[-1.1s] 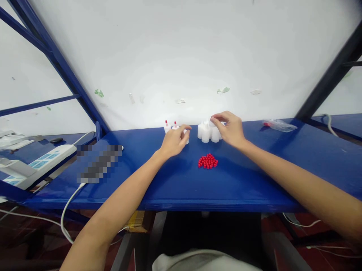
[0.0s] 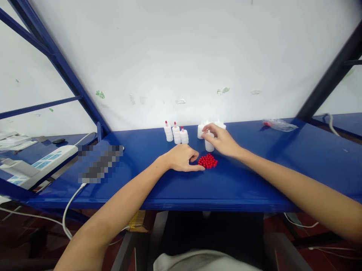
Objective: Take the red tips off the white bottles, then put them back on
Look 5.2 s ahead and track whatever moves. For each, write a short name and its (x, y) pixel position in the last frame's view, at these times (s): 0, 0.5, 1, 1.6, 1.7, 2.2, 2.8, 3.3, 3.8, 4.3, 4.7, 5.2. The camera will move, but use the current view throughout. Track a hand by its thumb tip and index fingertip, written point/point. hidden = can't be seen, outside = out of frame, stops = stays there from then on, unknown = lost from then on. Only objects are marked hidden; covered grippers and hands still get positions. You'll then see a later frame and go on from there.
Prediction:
white plastic bottle: (209, 142) (209, 140) (210, 141) (207, 145) (207, 146) (207, 143) (206, 145) (208, 146) (195, 135) (180, 126) (182, 129) (183, 131)
small red tip: hidden hidden (202, 155) (201, 146) (202, 144) (202, 142) hidden hidden (189, 133) hidden hidden hidden
left hand: (206, 169)/(190, 164) (205, 166)/(193, 165) (203, 160)/(194, 163) (201, 147)/(198, 150) (202, 147)/(198, 150) (202, 147)/(199, 148) (203, 149)/(204, 146) (205, 152)/(208, 148) (192, 131)/(188, 139) (180, 123)/(176, 130) (182, 124)/(179, 131) (185, 127)/(179, 135)
right hand: (204, 136)/(203, 134) (202, 141)/(204, 146) (203, 143)/(202, 144) (201, 148)/(201, 147) (202, 149)/(200, 149) (205, 145)/(205, 149) (202, 146)/(202, 152) (204, 149)/(200, 153) (205, 135)/(206, 148) (205, 137)/(212, 139) (203, 138)/(202, 148) (204, 135)/(209, 147)

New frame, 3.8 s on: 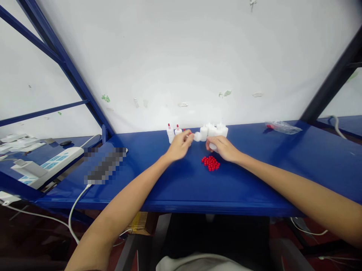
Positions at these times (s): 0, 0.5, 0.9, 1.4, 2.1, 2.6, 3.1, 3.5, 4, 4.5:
white plastic bottle: (197, 137) (183, 129) (185, 131) stops
white plastic bottle: (213, 146) (213, 146) (212, 146) (213, 146) (212, 152) (211, 152) (184, 124) (171, 147) stops
small red tip: (191, 135) hidden hidden hidden (184, 127) stops
left hand: (194, 134)/(191, 141) (182, 125)/(179, 132) (184, 126)/(181, 133) (187, 129)/(182, 138) (208, 149)/(205, 152) (209, 152)/(206, 155) (185, 121)/(180, 130) (174, 145)/(166, 149) (203, 145)/(198, 144) (207, 152)/(207, 152)
right hand: (207, 137)/(208, 151) (207, 140)/(214, 142) (206, 140)/(204, 150) (206, 137)/(211, 149) (203, 144)/(210, 156) (204, 147)/(208, 158) (208, 137)/(207, 148) (207, 139)/(206, 149) (206, 140)/(207, 154) (202, 150)/(206, 156)

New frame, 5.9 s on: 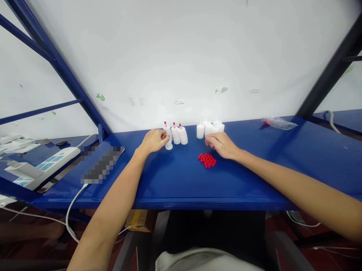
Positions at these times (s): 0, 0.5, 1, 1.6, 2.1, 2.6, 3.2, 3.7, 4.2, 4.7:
left hand: (169, 138)/(163, 142) (192, 153)/(183, 157) (200, 159)/(196, 155) (204, 157)/(202, 155) (204, 156)/(198, 156) (200, 155)/(193, 159) (206, 150)/(199, 156) (205, 151)/(201, 156) (205, 149)/(200, 155) (207, 153)/(203, 157)
right hand: (207, 139)/(209, 148) (202, 142)/(204, 151) (205, 141)/(206, 148) (204, 142)/(206, 150) (204, 141)/(205, 149) (204, 140)/(205, 149) (203, 144)/(208, 152) (202, 148)/(197, 143) (203, 146)/(196, 142) (206, 151)/(198, 146)

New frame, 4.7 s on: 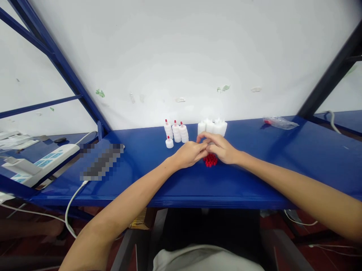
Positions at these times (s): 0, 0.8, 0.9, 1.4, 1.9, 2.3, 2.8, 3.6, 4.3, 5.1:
white plastic bottle: hidden hidden hidden hidden hidden (201, 145) (202, 150) (212, 150) (212, 145) (214, 144)
left hand: (208, 151)/(204, 156) (168, 131)/(158, 138) (168, 133)/(158, 140) (171, 128)/(159, 136) (197, 133)/(191, 147) (196, 132)/(191, 145) (201, 137)/(192, 146) (206, 148)/(208, 143) (164, 124)/(161, 127) (167, 123)/(162, 137)
right hand: (207, 149)/(199, 144) (209, 140)/(200, 138) (210, 139)/(202, 141) (211, 138)/(211, 145) (202, 144)/(195, 143) (199, 150)/(193, 143) (196, 142)/(196, 139) (207, 144)/(203, 140) (205, 137)/(202, 134) (210, 137)/(202, 134)

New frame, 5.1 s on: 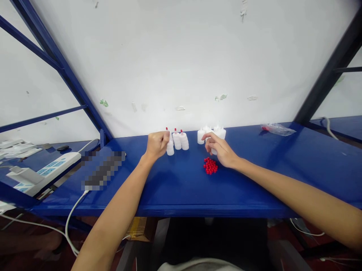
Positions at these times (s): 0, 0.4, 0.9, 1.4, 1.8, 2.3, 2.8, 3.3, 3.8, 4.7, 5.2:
white plastic bottle: (214, 151) (214, 151) (213, 150) (208, 145) (206, 146) (205, 144) (204, 144) (203, 146) (203, 146) (202, 148) (168, 139)
left hand: (168, 132)/(163, 145) (198, 151)/(187, 159) (193, 156)/(186, 161) (196, 151)/(202, 147) (198, 149)/(200, 148) (202, 152)/(203, 149) (201, 150)/(204, 149) (203, 154)/(209, 150) (204, 154)/(209, 151) (204, 151)/(209, 147) (167, 129)/(166, 132)
right hand: (210, 145)/(202, 142) (208, 144)/(202, 143) (210, 142)/(211, 151) (204, 146)/(203, 144) (203, 146)/(196, 146) (203, 149)/(199, 143) (202, 152)/(198, 143) (199, 153)/(198, 150) (200, 153)/(197, 148) (201, 151)/(201, 150) (218, 134)/(216, 127)

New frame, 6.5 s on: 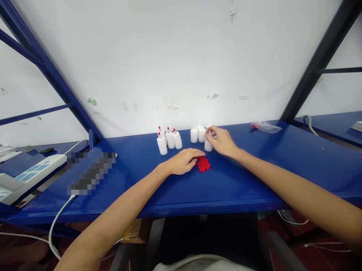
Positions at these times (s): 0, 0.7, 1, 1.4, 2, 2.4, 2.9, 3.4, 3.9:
white plastic bottle: (209, 142) (204, 143) (203, 144) (202, 146) (202, 146) (201, 147) (204, 146) (201, 146) (199, 149)
small red tip: hidden (199, 159) (198, 148) (196, 146) (196, 146) (195, 146) (177, 147) (196, 144) hidden
left hand: (196, 160)/(208, 156) (199, 160)/(203, 159) (196, 150)/(200, 150) (195, 147)/(198, 145) (197, 149)/(200, 148) (196, 149)/(199, 148) (176, 149)/(180, 150) (196, 148)/(199, 144) (196, 151)/(200, 148)
right hand: (207, 135)/(206, 135) (199, 146)/(196, 145) (198, 146)/(195, 145) (197, 150)/(196, 148) (195, 148)/(197, 151) (194, 149)/(194, 150) (200, 146)/(201, 149) (199, 149)/(198, 146) (197, 149)/(197, 148)

